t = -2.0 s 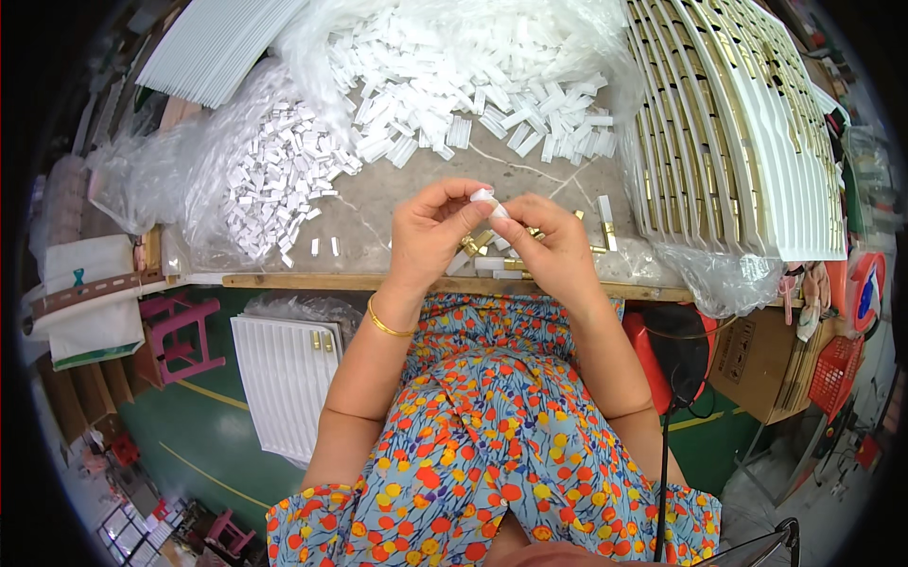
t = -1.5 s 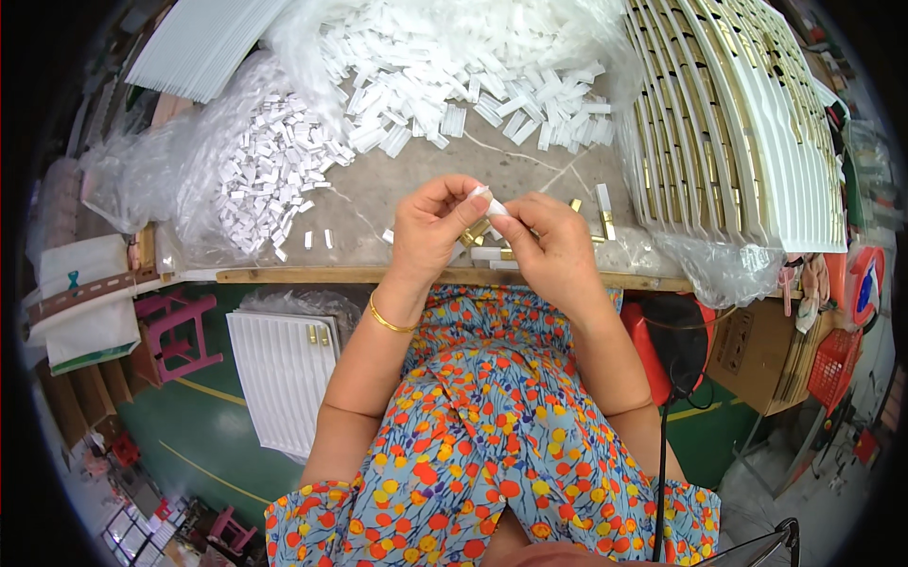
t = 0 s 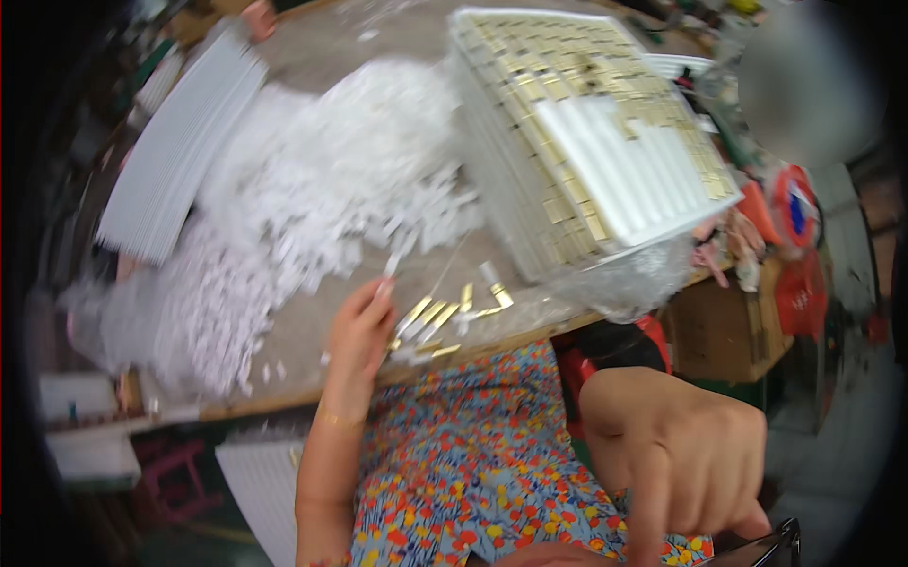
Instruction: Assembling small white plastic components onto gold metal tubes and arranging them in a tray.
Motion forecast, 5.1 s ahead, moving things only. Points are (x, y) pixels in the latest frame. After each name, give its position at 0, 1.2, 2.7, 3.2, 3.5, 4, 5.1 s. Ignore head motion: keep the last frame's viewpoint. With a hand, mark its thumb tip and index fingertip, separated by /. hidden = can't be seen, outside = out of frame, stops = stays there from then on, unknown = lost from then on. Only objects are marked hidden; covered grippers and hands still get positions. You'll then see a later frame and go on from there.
white plastic sleeve: (390, 266) (387, 286) (399, 319) (405, 325) (408, 330) (412, 332) (396, 340)
gold metal tube: hidden (725, 184) (408, 309) (416, 317) (419, 321) (426, 325) (419, 328)
left hand: (386, 292)/(391, 279) (386, 309)/(389, 298) (393, 329)/(396, 323) (401, 339)/(399, 331) (401, 338)/(402, 331) (404, 341)/(405, 336) (411, 342)/(411, 333)
right hand: (757, 525)/(707, 487) (726, 186)/(727, 186) (421, 299)/(416, 294) (435, 312)/(425, 308) (435, 317)/(428, 310) (443, 314)/(433, 310) (433, 323)/(430, 317)

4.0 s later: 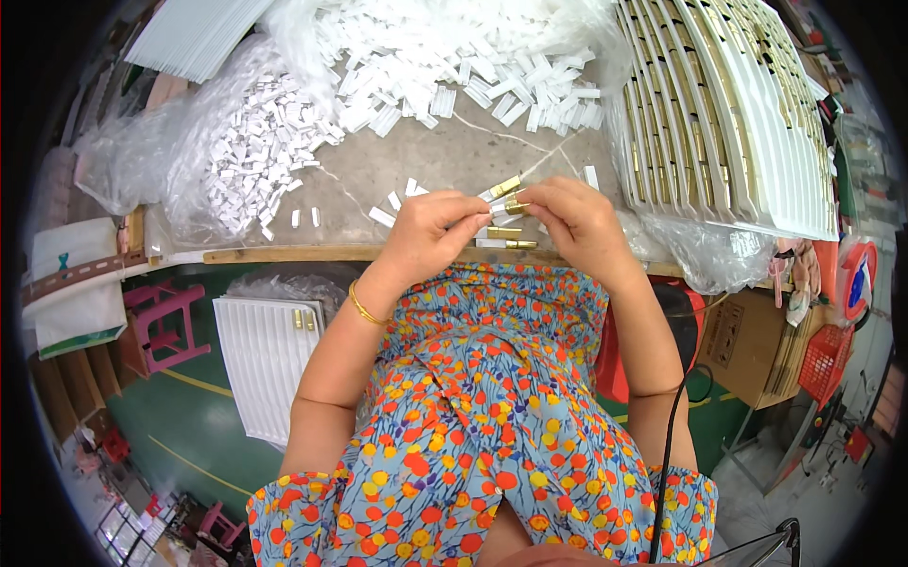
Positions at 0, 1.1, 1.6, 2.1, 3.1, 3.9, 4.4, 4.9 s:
white plastic sleeve: (495, 210) (472, 214) (473, 217) (474, 229) (494, 205) (511, 213) (517, 224) (515, 216)
gold metal tube: (515, 207) (503, 209) (503, 214) (505, 231) (498, 245) (523, 246) (529, 255) (535, 245)
left hand: (483, 218)/(485, 212) (489, 221)/(491, 211) (486, 224)/(487, 224) (489, 238)/(504, 201) (493, 197)/(500, 181) (495, 195)/(507, 199) (501, 206)/(513, 212) (506, 199)/(518, 211)
right hand: (539, 202)/(530, 193) (522, 208)/(519, 200) (519, 215)/(516, 210) (519, 226)/(516, 220) (526, 202)/(527, 191) (517, 192)/(517, 192) (527, 192)/(519, 191) (519, 198)/(512, 199)

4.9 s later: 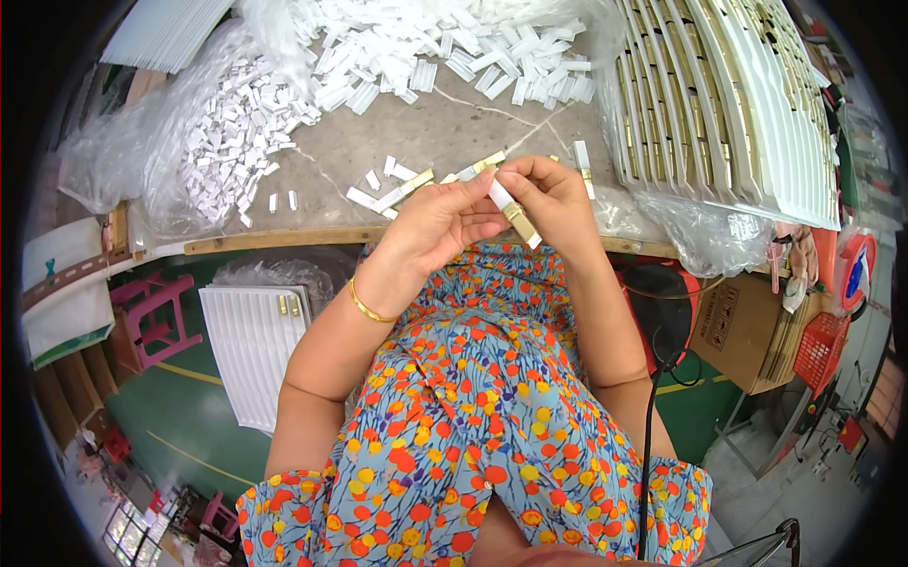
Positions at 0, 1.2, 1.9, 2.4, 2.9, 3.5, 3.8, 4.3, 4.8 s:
white plastic sleeve: (499, 194) (512, 203) (510, 202) (515, 196) (511, 204) (508, 202) (486, 182) (476, 208) (455, 210)
gold metal tube: (521, 224) (528, 228) (526, 223) (533, 217) (525, 220) (521, 217) (516, 200) (504, 204) (490, 211)
left hand: (489, 176)/(502, 189) (502, 184)/(511, 190) (502, 182)/(507, 186) (502, 178)/(512, 180) (502, 187)/(511, 189) (500, 183)/(508, 184) (481, 169)/(485, 173) (323, 147)/(329, 142) (269, 171)/(263, 167)
right hand: (503, 175)/(496, 176) (515, 176)/(501, 177) (509, 176)/(503, 184) (518, 171)/(510, 175) (511, 184)/(509, 188) (508, 182)/(507, 187) (531, 157)/(513, 147) (518, 207)/(513, 196) (459, 174)/(455, 162)

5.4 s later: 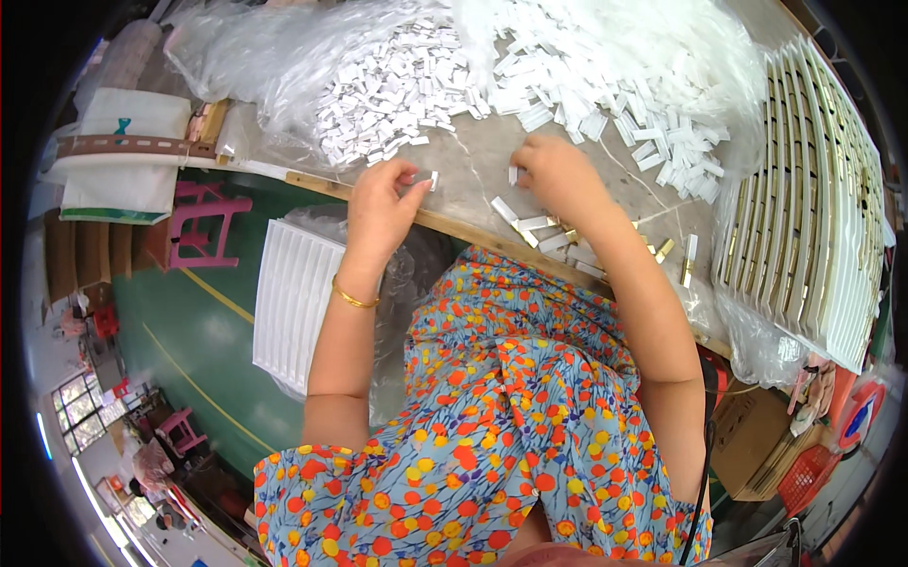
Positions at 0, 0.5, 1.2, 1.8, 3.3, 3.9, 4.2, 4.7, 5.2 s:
gold tube with white cap: (539, 223) (539, 223) (539, 223) (557, 221) (350, 265) (353, 260) (359, 252) (356, 259) (356, 259)
gold tube with white cap: (515, 223) (515, 223) (515, 223) (515, 223) (515, 223) (515, 223) (515, 223) (532, 220) (319, 200)
gold tube with white cap: hidden hidden (658, 282) (659, 274) (650, 239) (632, 246) (629, 253) (579, 215) (586, 227)
small white plastic insert: (514, 174) (527, 141) (527, 141) (527, 141) (527, 141) (527, 141) (527, 141) (527, 141) hidden
left hand: (421, 185)/(410, 171) (429, 189)/(409, 177) (499, 213)/(509, 187) (551, 233)/(552, 214) (349, 267)/(345, 267) (351, 263)/(345, 267) (357, 257)/(349, 260) (502, 210)/(514, 195) (325, 211)/(319, 205)
right hand: (526, 179)/(520, 164) (579, 174)/(580, 169) (688, 249)/(687, 244) (652, 288)/(664, 277) (646, 255)/(655, 228) (631, 261)/(637, 235) (625, 267)/(634, 240) (585, 232)/(592, 213) (590, 243)/(593, 221)

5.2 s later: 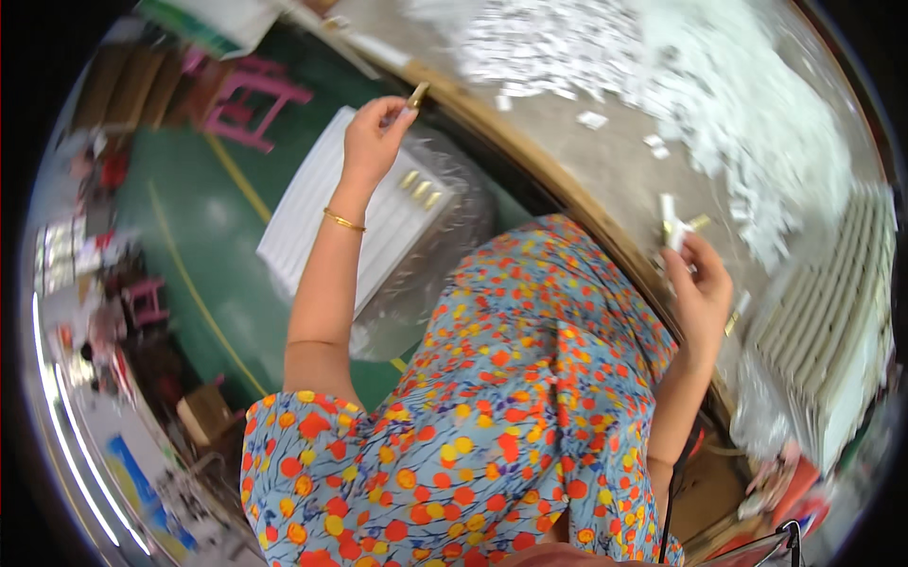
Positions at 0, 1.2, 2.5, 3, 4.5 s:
gold tube with white cap: (414, 99) (385, 177) stops
gold tube with white cap: (675, 238) (550, 227) (396, 164) (382, 169) (382, 169)
left hand: (411, 115)/(406, 107) (495, 192)/(484, 171) (385, 165)/(372, 165) (650, 193)/(649, 173) (697, 238)/(689, 235)
right hand: (670, 254)/(676, 236) (567, 226)/(556, 218) (693, 258)/(711, 220) (685, 223)/(689, 206) (695, 244)/(706, 224)

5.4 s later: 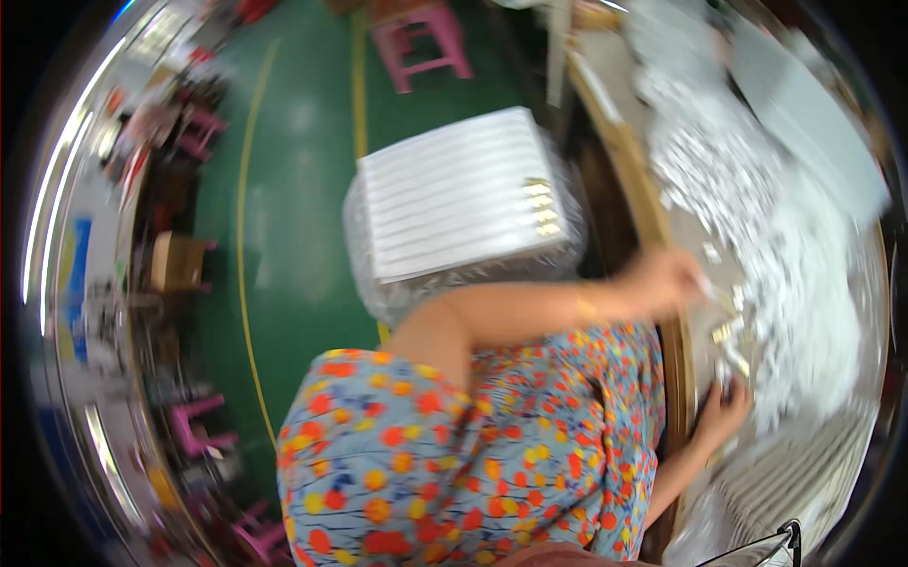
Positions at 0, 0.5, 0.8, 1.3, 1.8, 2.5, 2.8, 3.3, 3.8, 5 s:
gold tube with white cap: (707, 289) (520, 164) (517, 163) (521, 165) (528, 168) hidden hidden hidden (510, 154) hidden
gold tube with white cap: hidden (724, 335) (724, 335) (724, 335) (724, 335) (711, 323) (711, 314) (517, 115) (497, 143) hidden
gold tube with white cap: hidden (742, 339) (742, 339) (742, 339) (742, 339) (742, 339) (742, 339) (742, 339) (742, 339) (726, 284)
left hand: (705, 297)/(694, 287) (506, 162)/(503, 171) (502, 161)/(497, 173) (520, 178)/(513, 171) (520, 178)/(518, 176) (728, 311)/(735, 322) (710, 293)/(718, 295) (505, 125)/(503, 117) (494, 155)/(495, 152) (723, 276)/(722, 282)
right hand: (719, 386)/(735, 379) (715, 384)/(723, 385) (718, 385)/(725, 385) (716, 383)/(724, 384) (716, 393)/(726, 392) (704, 391)/(718, 389) (702, 387)/(717, 386) (709, 397)/(722, 394) (709, 401)/(722, 399) (702, 392)/(716, 389)

